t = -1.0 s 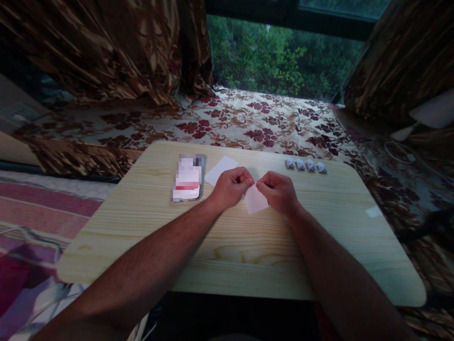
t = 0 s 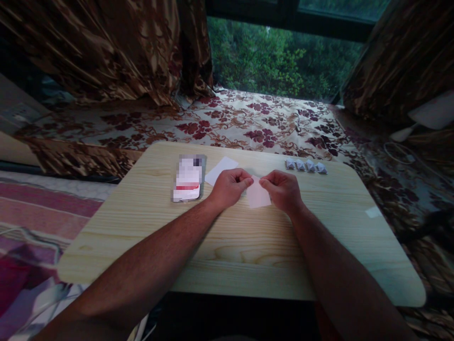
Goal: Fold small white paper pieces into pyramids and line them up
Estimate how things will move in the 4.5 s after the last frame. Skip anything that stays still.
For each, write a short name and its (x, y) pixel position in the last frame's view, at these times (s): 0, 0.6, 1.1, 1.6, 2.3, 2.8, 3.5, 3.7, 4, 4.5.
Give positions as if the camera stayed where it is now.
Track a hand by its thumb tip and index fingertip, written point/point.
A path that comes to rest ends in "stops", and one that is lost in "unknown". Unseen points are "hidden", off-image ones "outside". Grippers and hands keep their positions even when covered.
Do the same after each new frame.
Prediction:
small white paper square: (258, 193) (260, 179) (257, 180) (255, 183) (255, 185) (261, 178) (262, 182) stops
left hand: (254, 180)/(251, 184) (252, 180)/(250, 171) (252, 177)/(250, 175) (251, 176)/(246, 182) (254, 179)/(253, 177) (261, 189)/(258, 176) (260, 185)/(257, 181) (261, 185)/(257, 181) (261, 185)/(257, 182) (259, 182)/(255, 186)
right hand: (260, 181)/(263, 186) (265, 175)/(269, 178) (263, 178)/(265, 180) (260, 182)/(260, 178) (254, 187)/(257, 179) (260, 179)/(266, 178) stops

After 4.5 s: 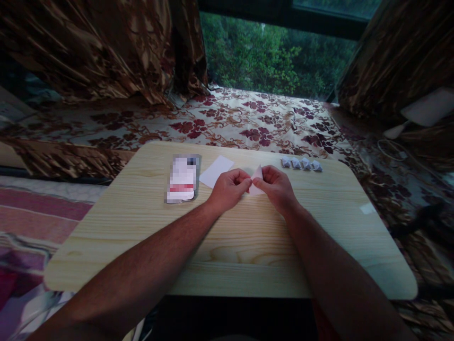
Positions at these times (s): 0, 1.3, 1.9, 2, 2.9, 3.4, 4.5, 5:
right hand: (252, 179)/(258, 179) (259, 173)/(261, 181) (262, 173)/(261, 178) (263, 173)/(263, 179) (260, 172)/(259, 178) (256, 177)/(258, 184) (259, 173)/(258, 179) (255, 178)/(258, 186)

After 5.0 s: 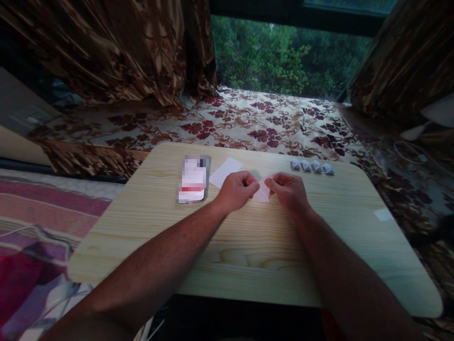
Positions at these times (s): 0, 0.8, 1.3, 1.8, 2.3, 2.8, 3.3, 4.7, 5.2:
small white paper square: (262, 191) (259, 184) (259, 183) (256, 178) (257, 178) (257, 177) (261, 183) (254, 198) (253, 198)
left hand: (258, 185)/(256, 190) (255, 181)/(252, 185) (255, 180)/(251, 184) (251, 177)/(249, 182) (251, 177)/(249, 182) (252, 176)/(249, 182) (256, 180)/(253, 185) (258, 184)/(261, 179) (256, 181)/(260, 176)
right hand: (265, 180)/(268, 188) (263, 184)/(265, 191) (263, 185)/(264, 191) (262, 186)/(263, 191) (263, 186)/(267, 193) (262, 188)/(265, 194) (265, 184)/(267, 189) (259, 194)/(261, 202) (259, 194)/(260, 203)

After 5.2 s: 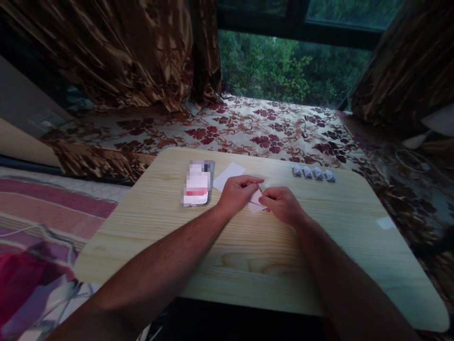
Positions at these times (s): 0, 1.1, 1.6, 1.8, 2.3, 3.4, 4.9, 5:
small white paper square: (256, 202) (255, 201) (257, 202) (258, 201) (261, 182) (262, 191) (262, 186) (263, 187)
right hand: (262, 198)/(263, 207) (262, 199)/(264, 207) (261, 195)/(267, 207) (260, 194)/(266, 206) (265, 185)/(266, 195) (267, 189)/(262, 185) (265, 187)/(267, 191) (264, 188)/(265, 192)

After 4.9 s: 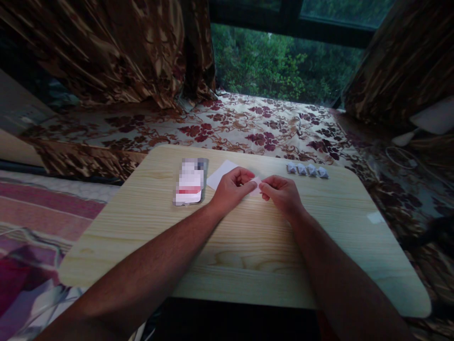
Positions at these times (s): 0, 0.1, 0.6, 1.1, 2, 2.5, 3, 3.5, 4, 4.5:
small white paper square: (256, 184) (256, 185) (254, 189) (254, 189) (254, 190) stops

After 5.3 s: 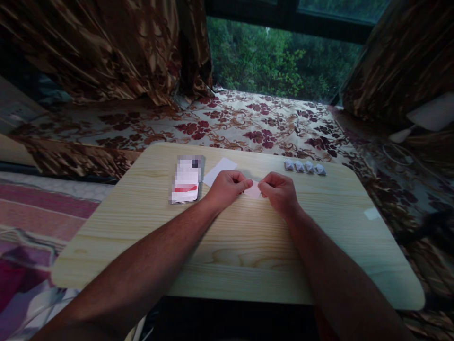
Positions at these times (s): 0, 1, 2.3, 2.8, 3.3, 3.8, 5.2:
small white paper square: (253, 190) (255, 189) (257, 186) (251, 182) (254, 189) (255, 192) (252, 193)
left hand: (255, 182)/(247, 190) (253, 184)/(246, 193) (252, 182)/(248, 191) (249, 175)/(244, 179) (252, 181)/(248, 185) (255, 184)/(251, 187) (255, 185)/(250, 186)

